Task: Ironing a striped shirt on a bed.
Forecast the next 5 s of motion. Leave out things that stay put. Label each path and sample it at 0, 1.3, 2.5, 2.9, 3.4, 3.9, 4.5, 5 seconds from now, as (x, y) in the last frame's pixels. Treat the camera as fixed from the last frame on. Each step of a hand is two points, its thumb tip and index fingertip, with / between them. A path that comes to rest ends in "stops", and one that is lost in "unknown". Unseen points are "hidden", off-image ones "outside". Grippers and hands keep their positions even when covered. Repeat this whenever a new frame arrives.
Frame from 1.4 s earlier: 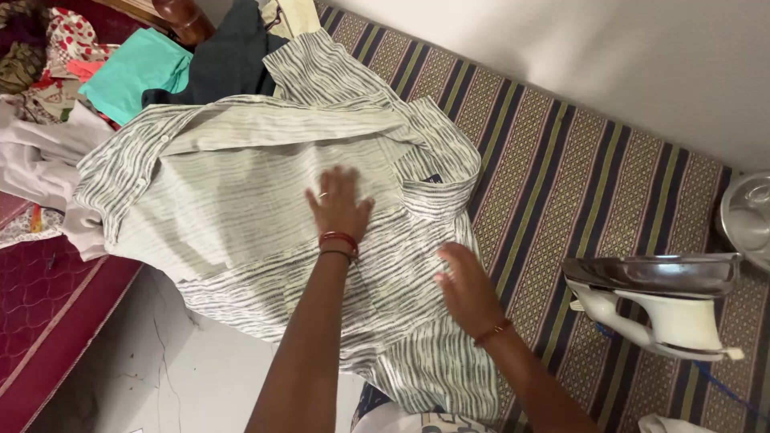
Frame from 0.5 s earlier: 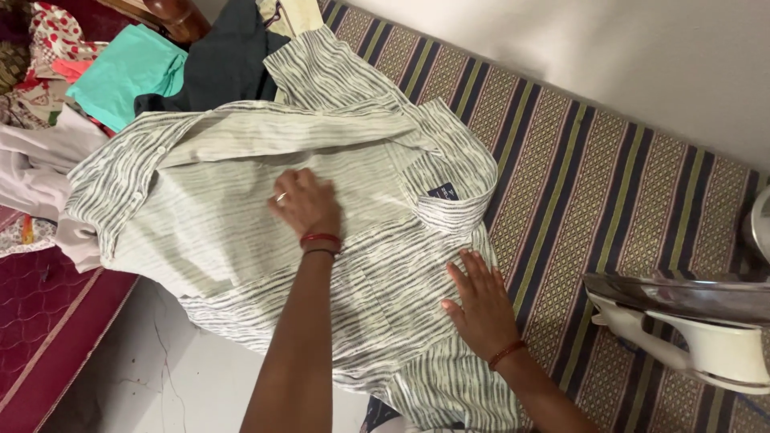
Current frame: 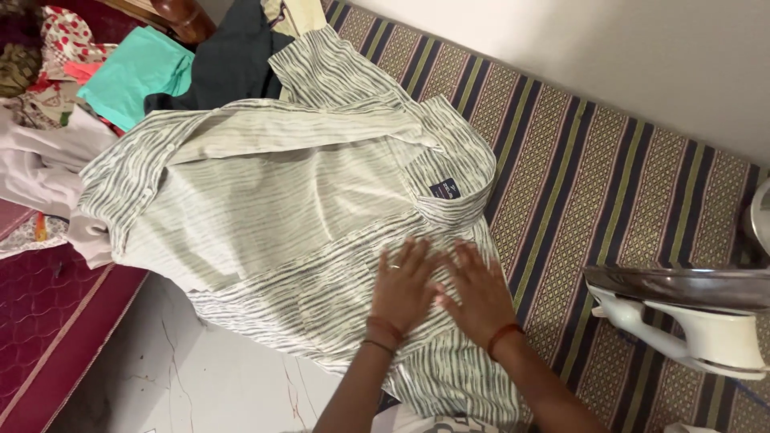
white iron with blue cord: (686, 316) (456, 307) (438, 280) (435, 284) (406, 264) (407, 258) (421, 253) (450, 262)
left hand: (438, 278)/(436, 246) (345, 253)/(329, 257) (330, 255)/(325, 263) (328, 252)/(325, 259) (319, 250)/(315, 253) (313, 247)/(310, 250) (319, 248)/(314, 249) (321, 247)/(318, 250)
right hand: (440, 297)/(441, 255) (439, 330)/(447, 286) (411, 278)/(429, 239) (409, 298)/(425, 259) (390, 264)/(421, 239) (392, 257)/(430, 227) (407, 255)/(441, 228) (433, 283)/(446, 241)

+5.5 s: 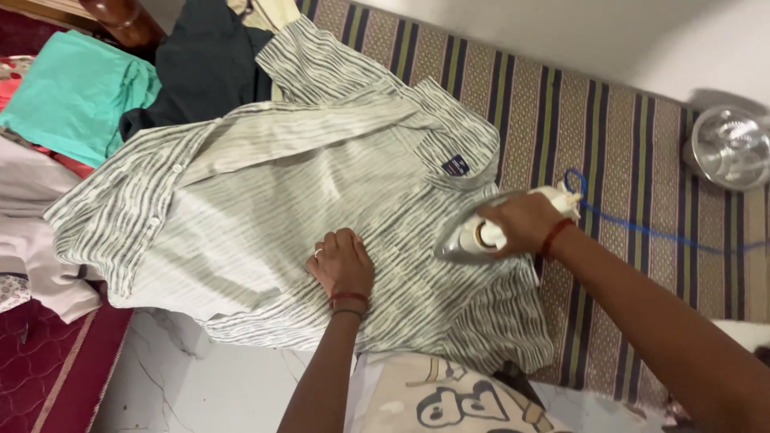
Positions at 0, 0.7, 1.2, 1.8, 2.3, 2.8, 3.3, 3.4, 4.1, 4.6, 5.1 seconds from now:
white and grey striped shirt: (307, 210) (307, 210) (307, 210) (307, 210) (307, 210) (307, 210) (307, 210) (307, 210) (307, 210) (307, 210) (330, 221)
white iron with blue cord: (503, 226) (490, 243) (494, 227) (466, 217) (490, 246) (597, 223) (647, 179) (650, 170) (679, 201) (673, 194) (664, 210)
left hand: (357, 240)/(354, 243) (355, 245)/(352, 246) (351, 241)/(348, 244) (347, 242)/(343, 244) (396, 298)/(375, 272) (418, 329)/(399, 300) (475, 295)/(460, 260) (482, 294)/(463, 258) (552, 293)/(516, 251) (555, 302)/(524, 250) (452, 275)/(424, 245)
right hand: (483, 257)/(482, 219) (493, 278)/(480, 256) (474, 258)/(475, 224) (446, 219)/(467, 190) (454, 246)/(464, 209) (561, 237)/(551, 194) (621, 156)/(639, 148) (628, 148)/(654, 136) (651, 205)/(657, 186) (639, 223)/(683, 201) (538, 297)/(544, 286)

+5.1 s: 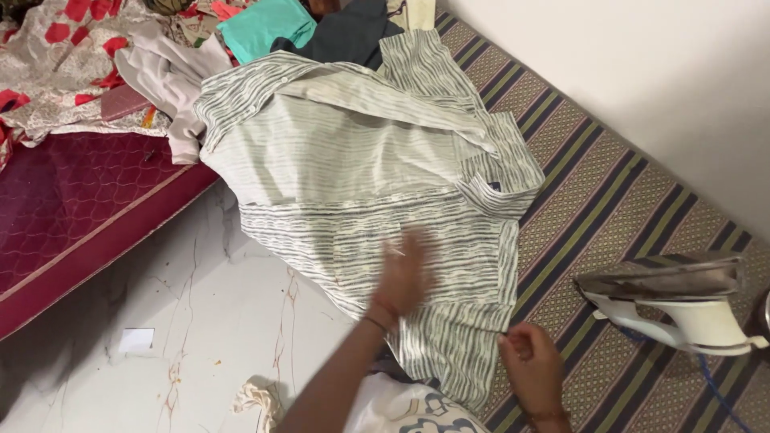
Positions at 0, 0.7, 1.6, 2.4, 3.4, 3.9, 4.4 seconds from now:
white and grey striped shirt: (379, 195) (388, 206) (389, 205) (385, 207) (390, 208) (384, 214) (394, 223)
white iron with blue cord: (671, 301) (671, 301) (666, 299) (329, 229) (334, 205) (319, 208) (311, 231)
left hand: (437, 272)/(428, 233) (378, 331)/(383, 328) (436, 377)/(435, 372) (287, 245)/(276, 243) (285, 228)/(283, 241) (288, 211)/(280, 228) (283, 207)/(280, 221)
right hand: (502, 338)/(515, 335) (438, 288)/(435, 286) (637, 332)/(690, 319) (358, 246)/(385, 226) (351, 226)/(373, 200) (345, 234)/(372, 216) (346, 269)/(368, 232)

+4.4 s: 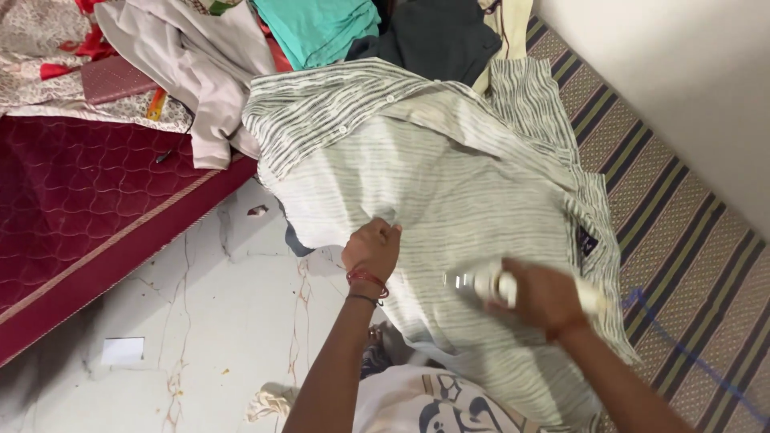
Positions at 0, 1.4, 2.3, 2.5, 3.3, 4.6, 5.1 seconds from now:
white and grey striped shirt: (451, 223) (457, 233) (450, 212) (440, 212) stops
white iron with blue cord: (520, 292) (556, 199) (492, 252) (485, 244) (447, 260) (516, 347) (543, 239)
left hand: (398, 227)/(390, 240) (442, 90)/(448, 88) (375, 258)/(374, 261) (361, 258)/(351, 280) (340, 257)/(336, 278) (422, 265)/(428, 247) (458, 271)/(451, 236)
right hand: (484, 305)/(502, 264) (512, 191)/(544, 169) (451, 256)/(481, 226) (447, 252)/(471, 216) (413, 270)/(427, 231) (475, 352)/(504, 325) (521, 222)/(564, 205)

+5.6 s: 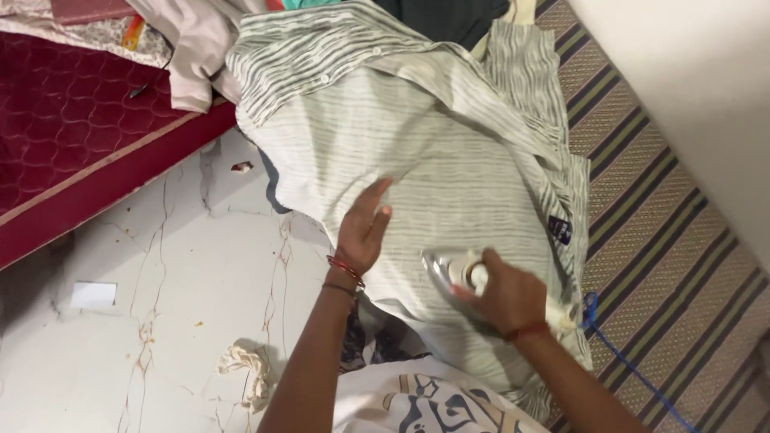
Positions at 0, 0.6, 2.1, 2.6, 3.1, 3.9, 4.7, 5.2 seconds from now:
white and grey striped shirt: (433, 180) (433, 180) (433, 180) (422, 178) (413, 176) (484, 207) (517, 212) (517, 212)
white iron with blue cord: (491, 292) (469, 217) (436, 244) (438, 250) (438, 250) (438, 250) (438, 250) (546, 293)
left hand: (387, 207)/(386, 180) (360, 225)/(362, 207) (417, 332)/(418, 334) unknown
right hand: (450, 289)/(483, 268) (426, 228)/(451, 196) (429, 254)/(459, 225) (578, 141)/(593, 140) (543, 135)/(557, 122) (674, 143)/(683, 139) (643, 216)/(649, 202) (563, 291)/(571, 264)

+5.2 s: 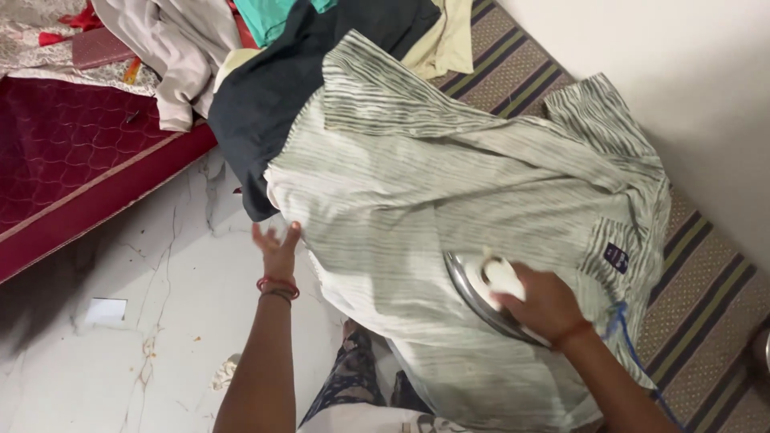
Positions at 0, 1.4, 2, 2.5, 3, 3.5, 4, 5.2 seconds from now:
white and grey striped shirt: (481, 223) (449, 207) (468, 206) (472, 240) (473, 235) (483, 233) stops
white iron with blue cord: (511, 301) (462, 282) (422, 254) (495, 317) (464, 294) (461, 305) (444, 228) (433, 282)
left hand: (298, 225)/(259, 224) (233, 175)/(230, 191) (263, 146)/(236, 129) (391, 135)/(393, 128) (376, 114)/(372, 111) (351, 110)/(344, 101) (322, 143)/(296, 129) (282, 145)/(292, 124)
right hand: (493, 290)/(505, 262) (407, 285)/(419, 251) (372, 248)/(391, 224) (461, 295)/(481, 274) (433, 248)/(459, 226) (420, 249)/(449, 227) (399, 184)/(429, 173) (374, 242)/(400, 218)

